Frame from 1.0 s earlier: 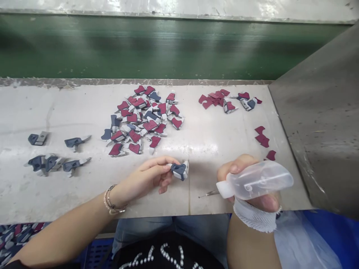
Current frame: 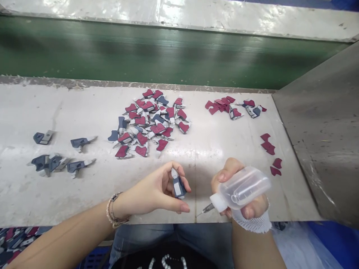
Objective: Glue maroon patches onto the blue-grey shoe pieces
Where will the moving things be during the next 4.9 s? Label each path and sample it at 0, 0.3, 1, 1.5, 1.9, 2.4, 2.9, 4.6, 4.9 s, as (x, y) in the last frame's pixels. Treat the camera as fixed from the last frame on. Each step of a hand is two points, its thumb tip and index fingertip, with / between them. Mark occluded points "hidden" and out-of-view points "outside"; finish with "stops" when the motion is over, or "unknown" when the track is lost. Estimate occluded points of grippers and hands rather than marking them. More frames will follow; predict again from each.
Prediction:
clear glue bottle with needle tip: (240, 190) (243, 186) (225, 204) (218, 201) (216, 207) (218, 211) (222, 214) hidden (277, 207)
left hand: (190, 212)/(182, 179) (184, 208)/(185, 173) (183, 190)/(180, 173) (184, 194)/(180, 175) (185, 194)/(179, 175) (182, 192)/(178, 174) (180, 193)/(178, 174) (185, 193)/(179, 176) (187, 194)/(176, 177)
right hand: (248, 219)/(227, 180) (250, 215)/(226, 177) (196, 205)/(204, 183) (189, 198)/(200, 184) (188, 199)/(199, 195) (188, 202)/(203, 201) (190, 205)/(209, 204) unknown

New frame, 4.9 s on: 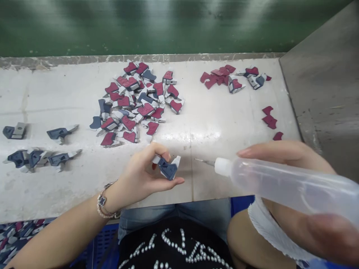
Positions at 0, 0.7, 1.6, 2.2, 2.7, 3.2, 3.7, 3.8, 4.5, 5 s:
clear glue bottle with needle tip: (289, 187) (209, 136) (197, 133) (197, 137) stops
blue-grey shoe piece: (168, 167) (166, 165) (162, 155) (172, 169) (181, 183) (189, 186) (191, 189) (191, 191) (193, 196) (189, 196)
maroon patch: (278, 136) (278, 136) (278, 136) (286, 132) (201, 213) (198, 201) (197, 199) (197, 201) (197, 206) (191, 206)
left hand: (181, 177)/(168, 161) (181, 178)/(169, 165) (180, 166)/(166, 156) (191, 190)/(173, 173) (194, 199)/(186, 194) (199, 204)/(195, 197) (199, 211)/(196, 208) (200, 215)/(197, 211) (205, 221)/(203, 216) (200, 219)/(198, 216)
right hand: (302, 197)/(250, 156) (199, 146)/(205, 127) (186, 143)/(181, 123) (277, 128)/(277, 129) (207, 229)/(211, 215) (207, 210)/(211, 204) (211, 205)/(209, 197) (211, 205)/(205, 193) (207, 207)/(203, 212) (203, 212)/(200, 214)

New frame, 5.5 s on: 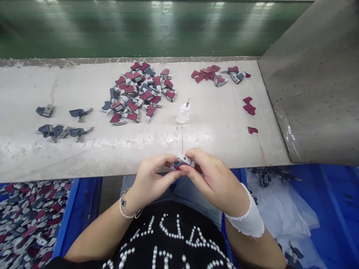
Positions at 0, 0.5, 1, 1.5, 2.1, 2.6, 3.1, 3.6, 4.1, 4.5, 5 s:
clear glue bottle with needle tip: (184, 113) (184, 113) (184, 113) (184, 113) (191, 112) (244, 140) (215, 135) (203, 130) (198, 133) (198, 133) (195, 135)
blue-grey shoe piece: (182, 162) (182, 169) (177, 170) (150, 127) (144, 118) stops
blue-grey shoe piece: (77, 132) (77, 132) (77, 132) (77, 132) (79, 134) (142, 146) (174, 142) stops
maroon patch: (179, 168) (178, 170) (176, 171) (151, 127) (144, 117) stops
left hand: (183, 172)/(181, 165) (184, 182)/(182, 176) (178, 179)/(182, 181) (153, 134)/(150, 128) (85, 134)/(85, 128) (141, 136)/(138, 134) (182, 151)/(177, 138) (183, 150)/(178, 139) (183, 150)/(179, 140) (181, 151)/(178, 140) (180, 151)/(178, 140)
right hand: (183, 164)/(184, 166) (183, 175)/(181, 176) (179, 163)/(186, 179) (183, 134)/(190, 126) (186, 112)/(188, 110) (255, 138)/(225, 137) (203, 144)/(201, 129) (181, 133)/(194, 130) (178, 135)/(189, 131) (177, 136)/(187, 133) (175, 138)/(186, 135)

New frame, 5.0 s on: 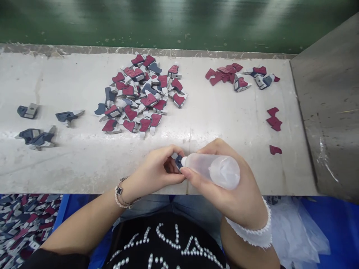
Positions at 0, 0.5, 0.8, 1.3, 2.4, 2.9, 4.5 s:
clear glue bottle with needle tip: (212, 169) (219, 177) (225, 179) (224, 173) (231, 180) (237, 150) (184, 141)
maroon patch: (275, 150) (275, 150) (275, 150) (275, 150) (275, 150) (275, 150) (202, 200)
left hand: (187, 175)/(185, 159) (189, 178)/(183, 161) (189, 178)/(184, 161) (189, 177)/(183, 162) (190, 178)/(183, 161) (183, 175)/(171, 160) unknown
right hand: (185, 170)/(200, 168) (189, 179)/(208, 178) (197, 178)/(216, 180) (194, 169)/(213, 172) (199, 179)/(217, 178) (226, 155)/(231, 137) (198, 209)/(198, 192)

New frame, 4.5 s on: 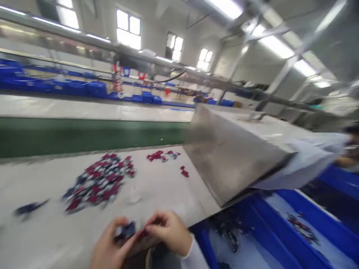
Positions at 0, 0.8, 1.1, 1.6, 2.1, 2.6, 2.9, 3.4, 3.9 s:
blue-grey shoe piece: hidden (126, 240) (120, 233) (122, 233) (118, 233) (126, 239) (122, 232) (129, 237) (128, 232)
maroon patch: (146, 231) (149, 216) (156, 171) (142, 164) stops
maroon patch: (185, 173) (185, 173) (185, 173) (184, 173) (179, 174) (143, 228) (138, 226) (140, 224) (132, 231)
right hand: (141, 231)/(145, 230) (151, 208)/(156, 214) (156, 168)/(157, 171) (186, 173)/(188, 172) (175, 175)/(177, 176) (140, 234)/(146, 232) (138, 230)/(144, 231) (134, 227)/(141, 225) (134, 227)/(140, 228)

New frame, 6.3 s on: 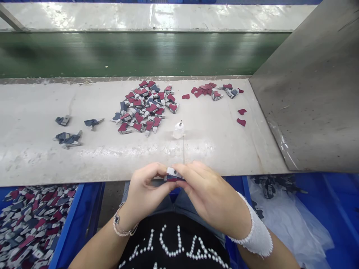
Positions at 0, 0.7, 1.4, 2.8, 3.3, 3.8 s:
blue-grey shoe piece: (174, 175) (180, 185) (176, 180) (177, 163) (191, 201) (191, 207)
maroon patch: (174, 179) (174, 181) (174, 183) (180, 165) (188, 211) hidden
left hand: (178, 181)/(173, 180) (181, 191)/(175, 189) (179, 191)/(182, 186) (173, 171)/(179, 160) (194, 212)/(200, 193) (188, 209)/(197, 205)
right hand: (183, 179)/(170, 175) (187, 190)/(174, 186) (181, 179)/(175, 186) (216, 185)/(210, 140) (193, 208)/(184, 200) (196, 204)/(184, 197)

